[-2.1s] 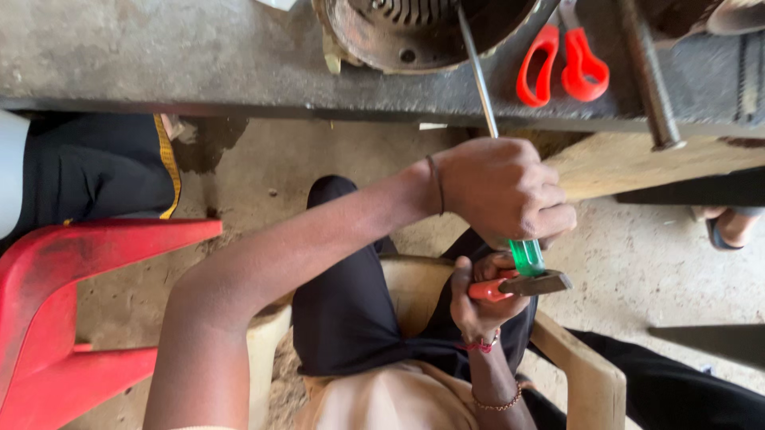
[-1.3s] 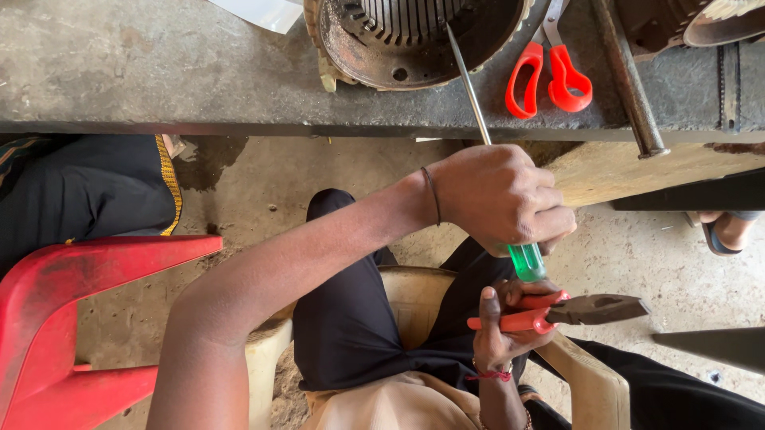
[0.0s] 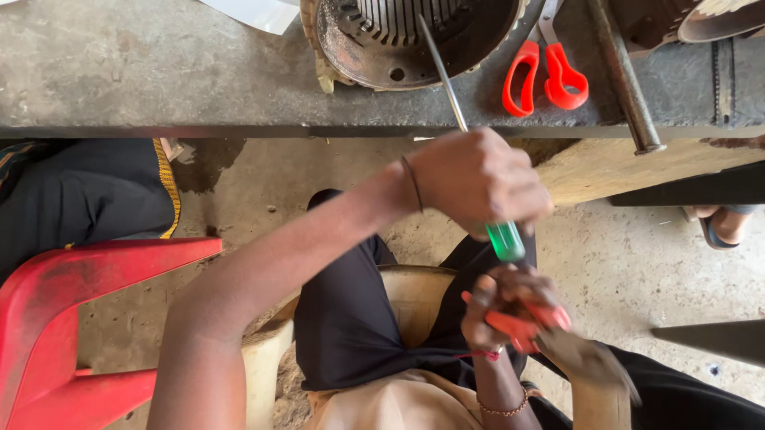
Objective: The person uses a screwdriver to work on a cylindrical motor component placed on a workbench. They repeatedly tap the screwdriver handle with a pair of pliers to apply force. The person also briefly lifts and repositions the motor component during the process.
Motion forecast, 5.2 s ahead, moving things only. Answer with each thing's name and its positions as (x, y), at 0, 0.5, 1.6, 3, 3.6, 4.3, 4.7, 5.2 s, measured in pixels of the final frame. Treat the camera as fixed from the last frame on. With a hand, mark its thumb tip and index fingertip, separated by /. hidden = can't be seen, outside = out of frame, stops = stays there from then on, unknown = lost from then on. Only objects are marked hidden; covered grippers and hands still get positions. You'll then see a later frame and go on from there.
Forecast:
green-handled screwdriver: (464, 127) (484, 140) (477, 137) (496, 165) (492, 135) (498, 133) (494, 132) (493, 128)
red-handled pliers: (544, 334) (534, 290) (550, 317) (570, 372) (576, 345) (586, 355) (584, 359) (562, 329)
left hand: (550, 222)/(520, 206) (553, 227)/(532, 218) (546, 227)/(535, 216) (571, 264)/(542, 247) (572, 223)/(549, 213) (585, 229)/(561, 212) (582, 222)/(551, 210) (577, 221)/(552, 211)
right hand: (484, 275)/(508, 287) (478, 272)/(518, 269) (479, 289)/(521, 288) (485, 311)/(526, 324) (493, 305)/(539, 310) (499, 308)/(547, 314) (497, 309)/(541, 317) (482, 306)/(525, 302)

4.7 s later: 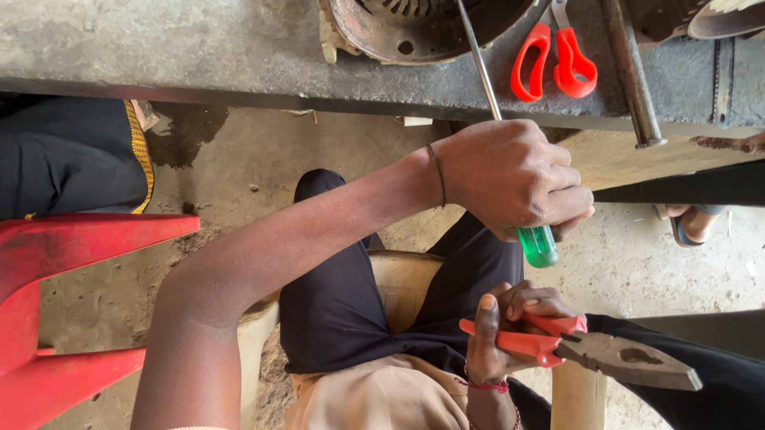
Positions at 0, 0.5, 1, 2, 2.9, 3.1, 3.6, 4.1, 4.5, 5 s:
red-handled pliers: (569, 346) (549, 317) (556, 330) (573, 367) (556, 325) (563, 328) (589, 347) (505, 286) (511, 309) (538, 365)
left hand: (579, 212)/(549, 200) (574, 211)/(550, 200) (573, 208)/(549, 201) (570, 219)/(551, 205) (565, 225)/(552, 210) (560, 226)/(550, 209) (554, 223)/(547, 208) (558, 226)/(545, 208) (551, 236)/(536, 216) (558, 227)/(534, 209)
right hand: (487, 296)/(529, 305) (471, 292)/(515, 290) (480, 271)/(516, 277) (501, 299)/(539, 313) (499, 270)/(534, 284) (507, 276)/(546, 287) (525, 278)/(567, 300) (469, 248)/(498, 258) (465, 279)/(496, 280) (459, 254)/(490, 260)

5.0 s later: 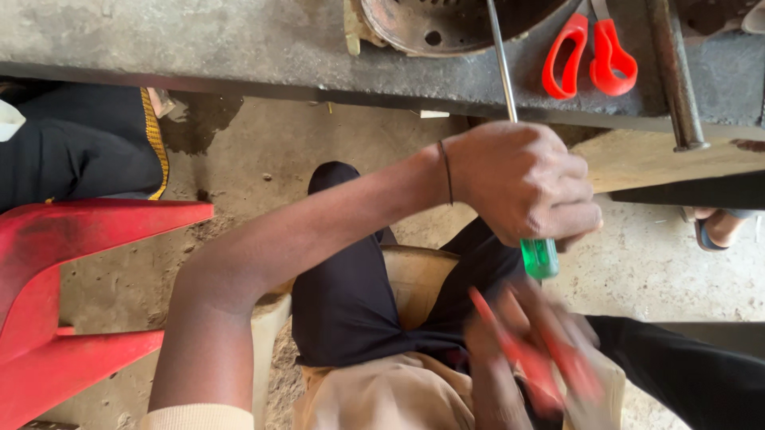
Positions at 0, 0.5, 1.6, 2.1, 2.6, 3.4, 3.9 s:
green-handled screwdriver: (513, 118) (523, 121) (427, 289) (430, 309) (429, 298) (507, 128) (504, 111)
red-handled pliers: (552, 370) (528, 330) (545, 252) (498, 77) (513, 88) (527, 351) (552, 369)
left hand: (584, 232)/(560, 212) (588, 241)/(574, 218) (476, 374)/(452, 361) (469, 406)/(452, 385) (474, 387)/(458, 372) (577, 233)/(576, 223) (574, 222)/(568, 202)
right hand: (474, 253)/(507, 261) (475, 285)/(514, 291) (485, 271)/(531, 225) (459, 115)/(469, 86) (486, 127)/(488, 128) (470, 307)/(512, 319) (494, 316)/(543, 328)

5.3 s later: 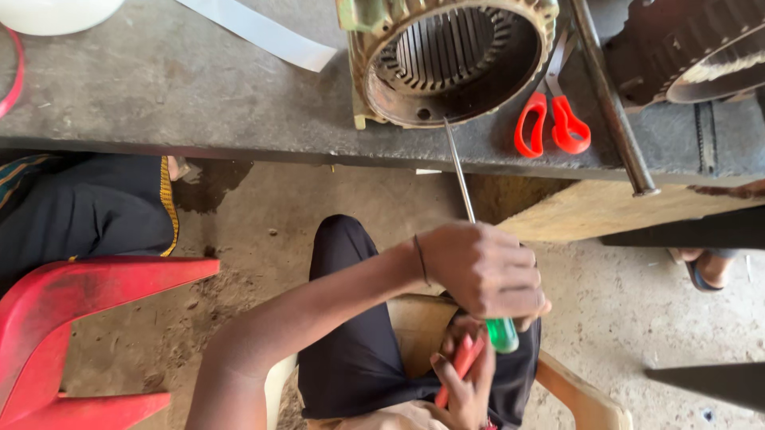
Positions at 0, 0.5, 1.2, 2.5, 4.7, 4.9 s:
green-handled screwdriver: (472, 220) (451, 184) (447, 174) (448, 157) hidden (388, 222)
red-handled pliers: (466, 354) (484, 312) (489, 315) (515, 374) (444, 302) (465, 287)
left hand: (542, 313)/(535, 297) (528, 274)/(524, 258) (518, 263)/(507, 246) (496, 250)/(482, 237) unknown
right hand: (439, 359)/(461, 322) (466, 318)/(462, 294) (461, 331)/(469, 287) (454, 300)/(480, 306) (429, 314)/(425, 288) (438, 313)/(442, 284)

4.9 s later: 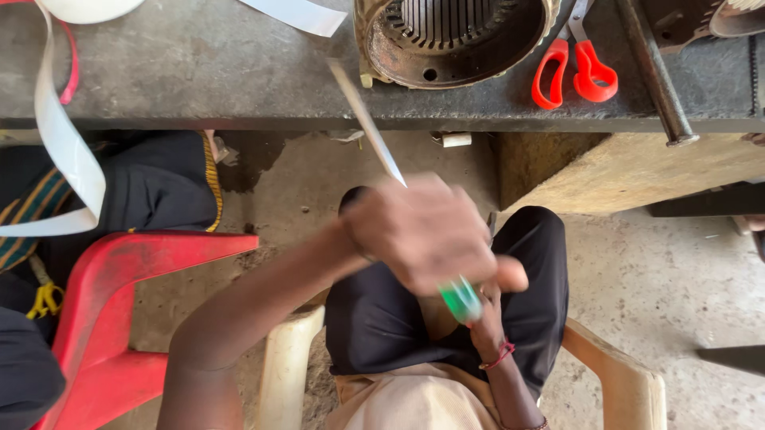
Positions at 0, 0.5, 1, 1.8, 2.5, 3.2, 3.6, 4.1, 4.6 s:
green-handled screwdriver: (399, 180) (457, 125) (384, 111) outside outside (516, 230) (523, 142) (518, 124) (500, 120)
red-handled pliers: (491, 257) (510, 272) (510, 275) (495, 269) (507, 274) (556, 266) (534, 280) (534, 281) (549, 285)
cylindrical motor housing: (454, 29) (454, 29) (454, 29) outside (442, 12) (446, 42) stops
left hand: (494, 264)/(443, 245) (527, 209)/(503, 198) (475, 229)/(434, 198) (324, 35)/outside (379, 31)/outside (624, 343)/(603, 308) (669, 235)/(626, 209) (653, 196)/(599, 182) (615, 179)/(567, 176)
right hand: (463, 282)/(468, 255) (476, 294)/(494, 265) (478, 297)/(497, 264) (476, 298)/(484, 261) (484, 300)/(494, 263) (516, 292)/(506, 292) (507, 284)/(519, 252) (505, 287)/(518, 258) (519, 290)/(544, 253)

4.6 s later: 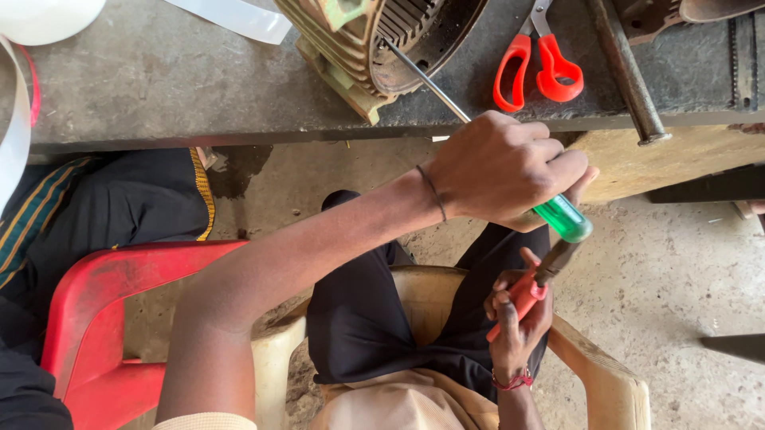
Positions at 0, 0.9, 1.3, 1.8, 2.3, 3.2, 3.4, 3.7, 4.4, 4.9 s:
green-handled screwdriver: (469, 122) (466, 118) (469, 138) (461, 120) (455, 116) (404, 164) (393, 166) (382, 156) (399, 164) (401, 161)
red-handled pliers: (534, 287) (659, 394) (617, 305) (601, 288) (533, 251) (528, 272) (525, 271) (494, 263) (481, 242) (486, 239)
left hand: (588, 180)/(540, 178) (584, 183)/(549, 166) (568, 203)/(537, 199) (570, 182)/(537, 171) (570, 185)/(534, 171) (489, 225)/(447, 225) (470, 221)/(428, 227) (463, 199)/(421, 215) (484, 210)/(444, 221) (488, 212)/(446, 222)
right hand: (503, 293)/(529, 253) (599, 328)/(662, 309) (543, 284)/(577, 275) (530, 284)/(556, 269) (481, 248)/(511, 236) (484, 279)/(500, 268) (480, 278)/(494, 263) (463, 282)/(474, 253) (459, 279)/(464, 263) (459, 279)/(463, 273)

